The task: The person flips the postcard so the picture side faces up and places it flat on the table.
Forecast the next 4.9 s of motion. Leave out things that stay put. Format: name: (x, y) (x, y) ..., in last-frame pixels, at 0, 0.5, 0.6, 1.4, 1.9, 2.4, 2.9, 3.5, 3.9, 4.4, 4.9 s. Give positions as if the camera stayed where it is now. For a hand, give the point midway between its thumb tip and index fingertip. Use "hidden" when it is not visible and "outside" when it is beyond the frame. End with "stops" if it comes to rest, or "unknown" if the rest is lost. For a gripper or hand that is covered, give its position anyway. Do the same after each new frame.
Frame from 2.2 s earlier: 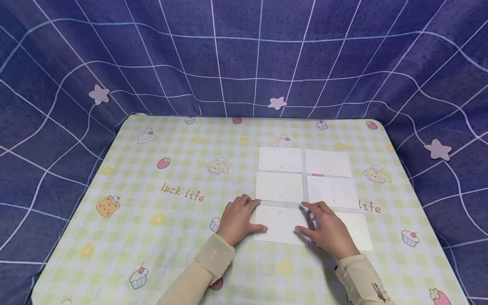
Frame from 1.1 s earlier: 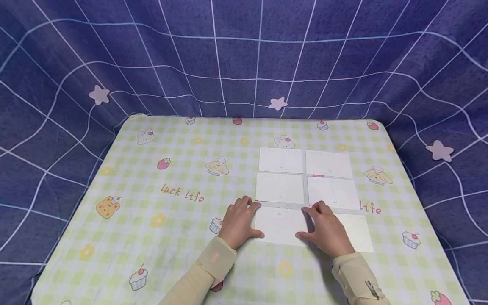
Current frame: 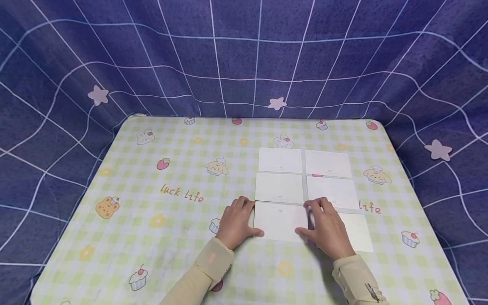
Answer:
red postcard with white back: (281, 223) (281, 221) (281, 221) (282, 221) (282, 218) (283, 212) (283, 207) (285, 207) (284, 213) stops
left hand: (255, 217) (254, 222) (254, 223) (253, 225) (253, 219) (254, 211) (255, 207) (256, 209) (252, 208) (253, 209) (251, 213)
right hand: (296, 218) (296, 215) (297, 215) (299, 229) (301, 223) (303, 215) (313, 208) (311, 210) (303, 213) stops

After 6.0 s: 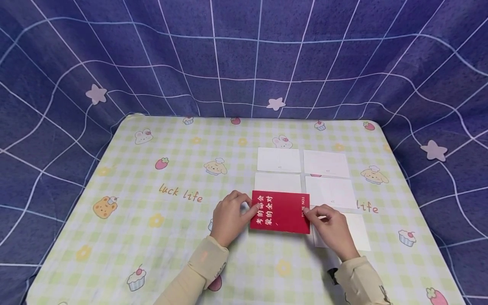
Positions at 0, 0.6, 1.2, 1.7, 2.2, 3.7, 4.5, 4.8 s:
red postcard with white back: (281, 212) (270, 211) (251, 211) (231, 213) (214, 214) (208, 221) stops
left hand: (250, 207) (241, 206) (223, 207) (203, 210) (187, 210) (178, 215) (183, 208) (191, 203)
right hand: (300, 214) (291, 215) (271, 216) (251, 219) (234, 221) (226, 224) (228, 223) (232, 217)

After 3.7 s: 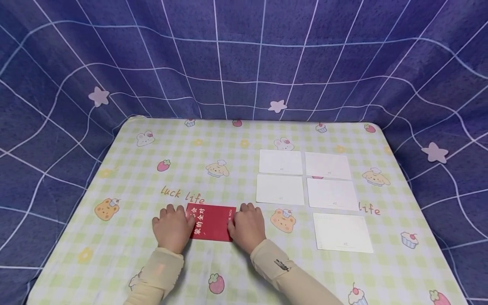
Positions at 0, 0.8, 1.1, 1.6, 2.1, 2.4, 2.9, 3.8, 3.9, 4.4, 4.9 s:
left hand: (180, 217) (185, 210) (194, 205) (213, 204) (230, 204) (238, 203) (251, 203) (277, 210) (279, 211) (292, 217) (302, 221)
right hand: (228, 225) (231, 225) (235, 219) (255, 212) (274, 209) (282, 209) (293, 209) (317, 211) (320, 211) (331, 215) (341, 217)

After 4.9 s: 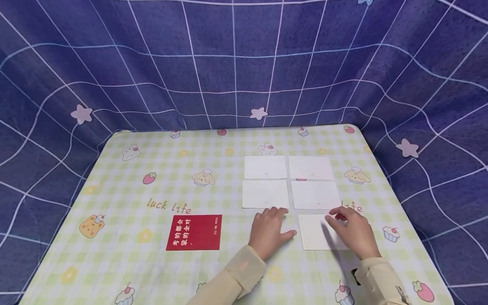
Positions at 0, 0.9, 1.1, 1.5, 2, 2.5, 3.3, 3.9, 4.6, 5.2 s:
left hand: (286, 222) (297, 228) (297, 229) (298, 231) (297, 231) (297, 230) (297, 228) (298, 230) (298, 229) (290, 223)
right hand: (323, 216) (334, 221) (336, 222) (337, 223) (338, 224) (339, 224) (340, 222) (344, 231) (346, 231) (341, 226)

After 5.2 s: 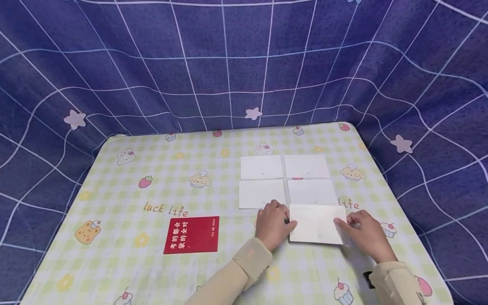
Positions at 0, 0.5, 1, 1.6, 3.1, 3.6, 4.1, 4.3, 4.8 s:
green postcard with white back: (318, 224) (309, 221) (298, 218) (285, 216) (269, 214) (272, 211) (271, 216) stops
left hand: (287, 222) (278, 221) (267, 219) (254, 218) (240, 216) (242, 209) (239, 213) (239, 215) (234, 216)
right hand: (337, 224) (328, 221) (317, 218) (303, 216) (288, 212) (298, 211) (288, 213) stops

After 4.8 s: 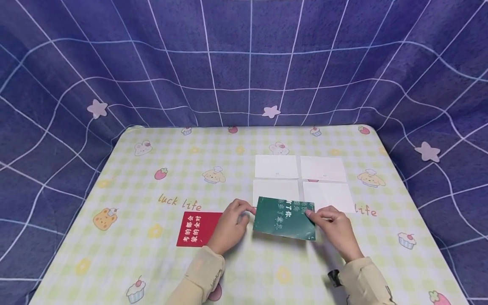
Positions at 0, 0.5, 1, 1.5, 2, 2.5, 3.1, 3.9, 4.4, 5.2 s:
green postcard with white back: (284, 219) (275, 226) (270, 233) stops
left hand: (248, 214) (244, 225) (240, 234) (238, 229) (237, 229) (240, 223) (247, 211) (250, 198) (249, 192) (251, 188)
right hand: (302, 218) (293, 224) (287, 232) (287, 232) (287, 232) (290, 224) (294, 213) (296, 201) (292, 195) (291, 191)

